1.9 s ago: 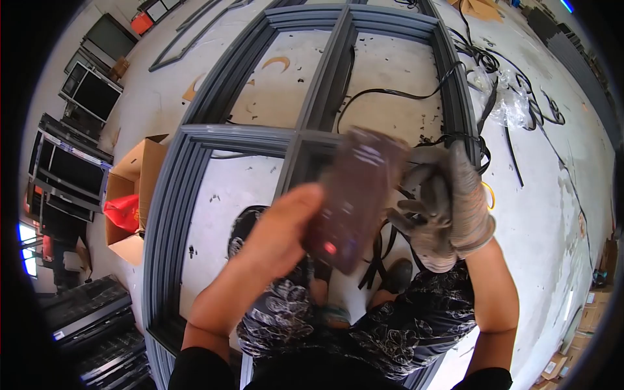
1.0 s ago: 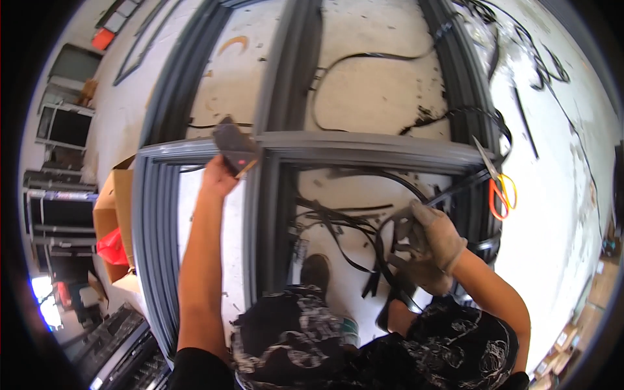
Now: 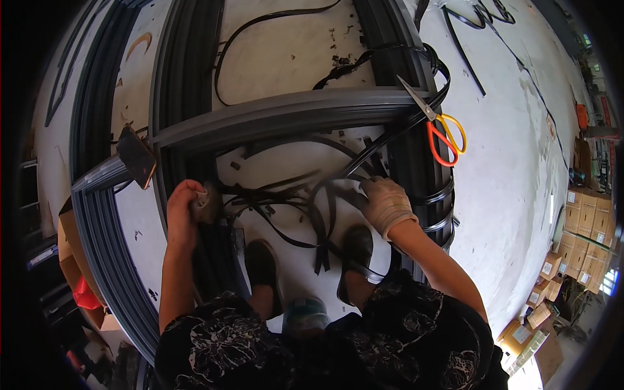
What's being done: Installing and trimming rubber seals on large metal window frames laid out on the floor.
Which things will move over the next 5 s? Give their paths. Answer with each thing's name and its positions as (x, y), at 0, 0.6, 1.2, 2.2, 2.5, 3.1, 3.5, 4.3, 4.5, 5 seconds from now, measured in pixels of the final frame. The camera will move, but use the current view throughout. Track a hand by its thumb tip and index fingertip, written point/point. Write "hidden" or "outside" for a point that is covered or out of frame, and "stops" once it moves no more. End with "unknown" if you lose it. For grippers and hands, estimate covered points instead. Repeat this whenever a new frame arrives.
grey work glove: (349, 193) (302, 217) (279, 199) hidden hidden hidden hidden hidden hidden hidden
left hand: (193, 195)/(202, 191) (268, 230)/(269, 218) (283, 212)/(282, 203) (272, 194)/(281, 188) (309, 187)/(308, 181) (312, 207)/(319, 185) (309, 195)/(310, 190) (289, 248)/(291, 244) (311, 240)/(313, 227) (283, 235)/(278, 245)
right hand: (359, 191)/(363, 185) (320, 221)/(325, 216) (290, 216)/(297, 212) (277, 253)/(282, 255) (281, 267)/(286, 262) (280, 272)/(288, 268) (281, 277)/(288, 271) (283, 235)/(291, 227) (280, 254)/(284, 248) (332, 248)/(341, 238)

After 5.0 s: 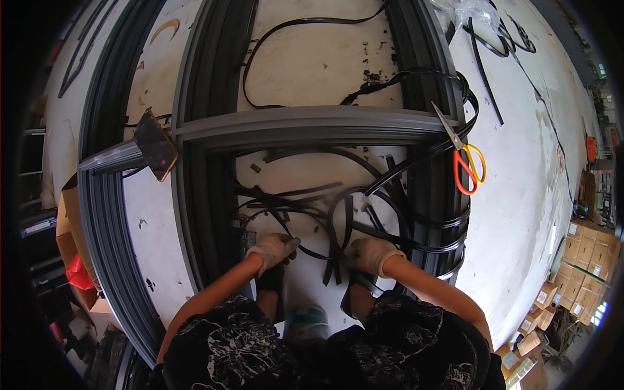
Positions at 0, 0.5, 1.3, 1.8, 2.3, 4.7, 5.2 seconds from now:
black rubber seal strip: (429, 248) (402, 242) (341, 229) (329, 227) (313, 263) (118, 353) (220, 265)
left hand: (301, 242)/(293, 251) (306, 237)/(301, 236) (322, 231)/(333, 238) (308, 219)/(313, 221) (305, 231)/(306, 260) (248, 305)/(244, 284) (245, 364)/(241, 360)
right hand: (348, 260)/(356, 251) (409, 250)/(411, 243) (356, 249)/(349, 248) (341, 236)/(338, 217) (322, 244)/(309, 238) unknown

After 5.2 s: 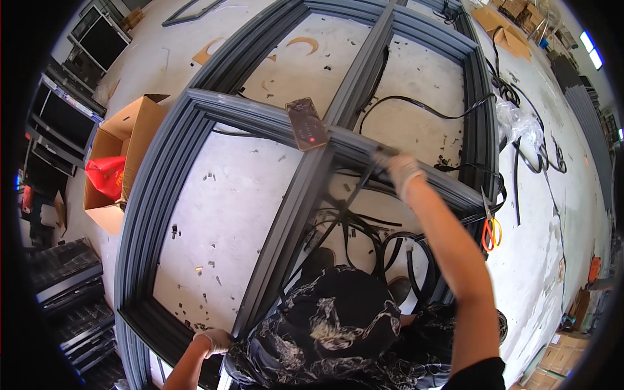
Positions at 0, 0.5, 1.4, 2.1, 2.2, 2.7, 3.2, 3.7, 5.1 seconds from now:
black rubber seal strip: (330, 229) (304, 252) (286, 265) (298, 273) (296, 282) (295, 287) (269, 297) (290, 286) (285, 288)
left hand: (242, 347)/(235, 343) (222, 315)/(228, 326) (228, 320)/(234, 329) (233, 323)/(233, 328) (235, 324)/(233, 328) (235, 325)/(233, 328) (233, 334)/(235, 344) (248, 331)/(237, 342) (242, 333)/(239, 335)
right hand: (371, 152)/(375, 153) (333, 164)/(342, 167) (337, 158)/(338, 168) (324, 181)/(329, 183) (323, 182)/(327, 185) (320, 201)/(326, 200) (311, 216)/(317, 214) (305, 233)/(309, 230) (308, 211)/(315, 211)

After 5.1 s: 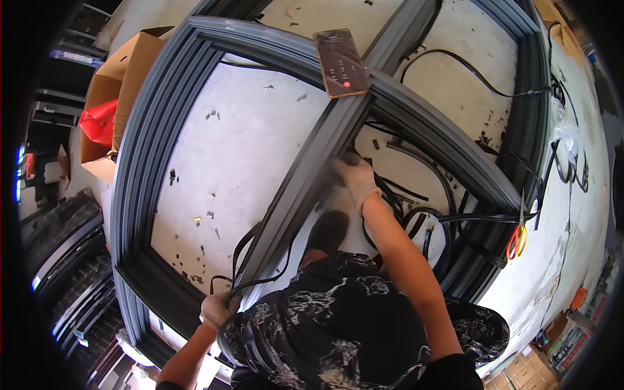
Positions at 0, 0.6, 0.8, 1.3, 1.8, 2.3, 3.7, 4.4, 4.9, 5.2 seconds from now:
black rubber seal strip: (289, 255) (272, 269) (266, 282) (260, 300) (264, 288) (265, 290) (271, 299) (281, 271) (263, 285) (248, 283)
left hand: (237, 300)/(234, 300) (246, 314)/(239, 322) (254, 315)/(252, 327) (260, 324)/(252, 319) (246, 332)/(240, 331) (248, 337)/(239, 317) (261, 368)/(261, 369) (258, 310)/(259, 309) (234, 285)/(249, 281) (235, 238)/(245, 190)
right hand: (327, 167)/(334, 166) (293, 237)/(299, 233) (293, 246)/(293, 234) (289, 244)/(291, 242) (291, 248)/(288, 249) (290, 236)/(293, 233) (302, 215)/(306, 211) (290, 251)/(291, 247) (285, 266)/(289, 254) (256, 291)/(250, 262)

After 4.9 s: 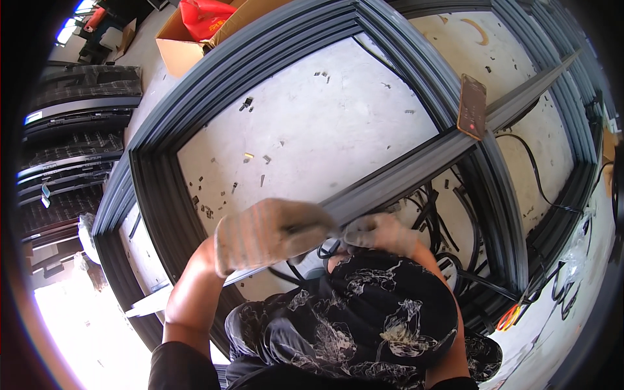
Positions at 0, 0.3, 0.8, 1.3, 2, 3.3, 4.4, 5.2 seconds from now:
black rubber seal strip: (327, 250) (362, 237) (411, 230) (515, 205) (252, 276) (245, 279) (274, 276) (276, 269)
left hand: (328, 233)/(337, 237) (428, 182)/(420, 151) (335, 230)/(349, 228) (257, 258)/(262, 260) (214, 290)/(220, 291) (209, 291)/(218, 283) (210, 288)/(219, 287) (228, 289)/(221, 280)
right hand: (347, 242)/(348, 234) (365, 249)/(352, 219) (439, 213)/(410, 214) (610, 237)/(608, 202) (485, 244)/(476, 236) (491, 242)/(487, 227) (488, 234)/(492, 219) (482, 236)/(485, 227)

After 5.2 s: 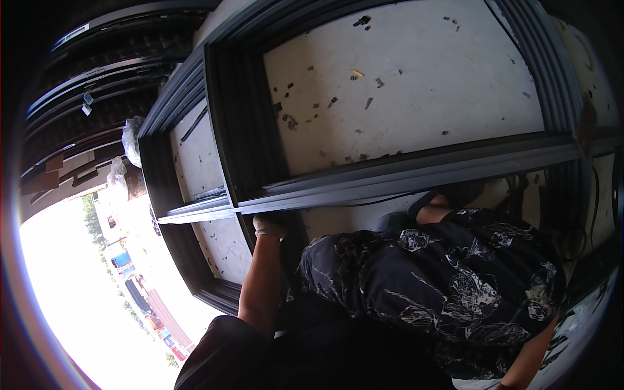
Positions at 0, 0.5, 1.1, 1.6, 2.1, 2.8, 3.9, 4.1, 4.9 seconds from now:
black rubber seal strip: (361, 204) (361, 205) (368, 201) (375, 198) (381, 199) (396, 196) (401, 193) (403, 192) (384, 192)
left hand: (286, 214)/(280, 202) (271, 210)/(280, 201) (289, 208)/(299, 199) (303, 204)/(311, 209) (321, 208)/(325, 201) (363, 211)/(371, 208) (372, 202)/(382, 201) (380, 199)/(392, 198) (303, 206)/(311, 204)
right hand: (554, 237)/(556, 229) (553, 238)/(552, 232) (557, 243)/(552, 240) (550, 247)/(543, 246) (551, 250)/(550, 245) (546, 247)/(547, 243) (541, 258)/(544, 250) (539, 264)/(543, 256) (537, 270)/(541, 259)

